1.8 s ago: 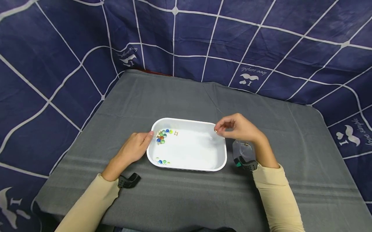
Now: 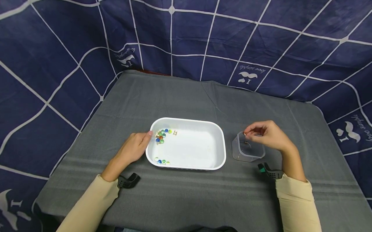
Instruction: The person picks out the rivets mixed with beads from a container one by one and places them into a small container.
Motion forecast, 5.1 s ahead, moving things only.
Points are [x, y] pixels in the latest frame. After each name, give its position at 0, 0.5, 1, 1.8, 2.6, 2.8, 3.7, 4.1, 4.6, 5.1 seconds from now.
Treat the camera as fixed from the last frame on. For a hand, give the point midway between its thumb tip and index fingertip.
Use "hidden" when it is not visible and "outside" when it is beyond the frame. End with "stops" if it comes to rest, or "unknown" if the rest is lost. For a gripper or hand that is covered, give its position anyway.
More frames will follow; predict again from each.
right hand: [247, 136] [253, 136] [256, 135] [255, 136] [250, 132] [248, 131] [231, 127] [222, 125] [213, 123] [201, 125]

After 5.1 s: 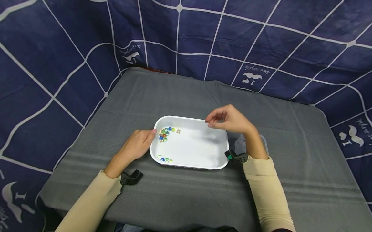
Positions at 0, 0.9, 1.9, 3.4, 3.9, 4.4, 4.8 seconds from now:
small gold rivet: [178, 132] [178, 132] [178, 132] [178, 132] [178, 132] [175, 134] [170, 137]
right hand: [206, 124] [192, 126] [181, 128] [178, 136] [176, 136] [177, 137] [174, 135]

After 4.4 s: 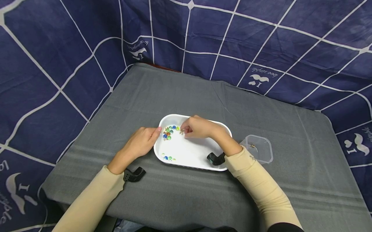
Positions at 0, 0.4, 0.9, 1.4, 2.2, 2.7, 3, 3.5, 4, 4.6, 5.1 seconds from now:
small gold rivet: [183, 131] [183, 131] [184, 132] [184, 133] [184, 134] [184, 133] [184, 132] [185, 132] [188, 131] [193, 130] [200, 128]
small gold rivet: [181, 133] [179, 136] [177, 158] stops
right hand: [183, 136] [180, 134] [182, 134] [183, 135] [183, 135] [183, 134] [184, 133] [184, 132] [186, 132] [191, 131] [197, 130]

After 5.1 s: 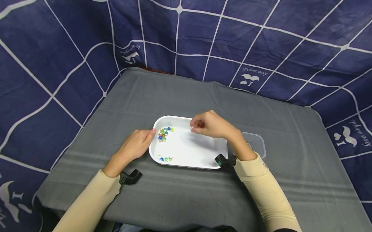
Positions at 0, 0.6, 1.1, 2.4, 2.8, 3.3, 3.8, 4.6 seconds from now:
small gold rivet: [192, 128] [206, 128] [217, 129] [241, 136] [246, 136] [252, 135] [252, 138] [244, 158]
right hand: [190, 130] [204, 131] [216, 132] [242, 139] [246, 139] [252, 138] [255, 138] [255, 137]

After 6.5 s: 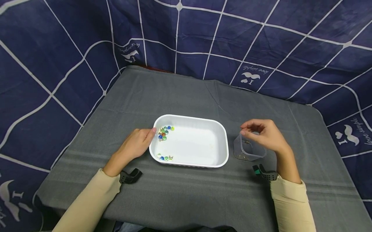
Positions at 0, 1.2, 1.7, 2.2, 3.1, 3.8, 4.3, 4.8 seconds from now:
right hand: [241, 131] [228, 125] [222, 122] [212, 122] [196, 122] [186, 123] [176, 124] [172, 130]

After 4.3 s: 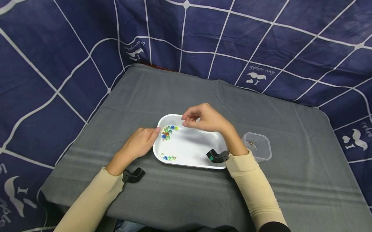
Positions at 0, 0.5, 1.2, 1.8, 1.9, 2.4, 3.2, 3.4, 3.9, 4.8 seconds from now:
small gold rivet: [174, 157] [174, 157] [174, 157] [174, 157] [174, 157] [174, 157] [173, 157] [173, 156] [174, 155] [186, 136]
right hand: [181, 124] [176, 130] [173, 145] [172, 154] [172, 155] [171, 159] [172, 161] [172, 161] [173, 159] [185, 139]

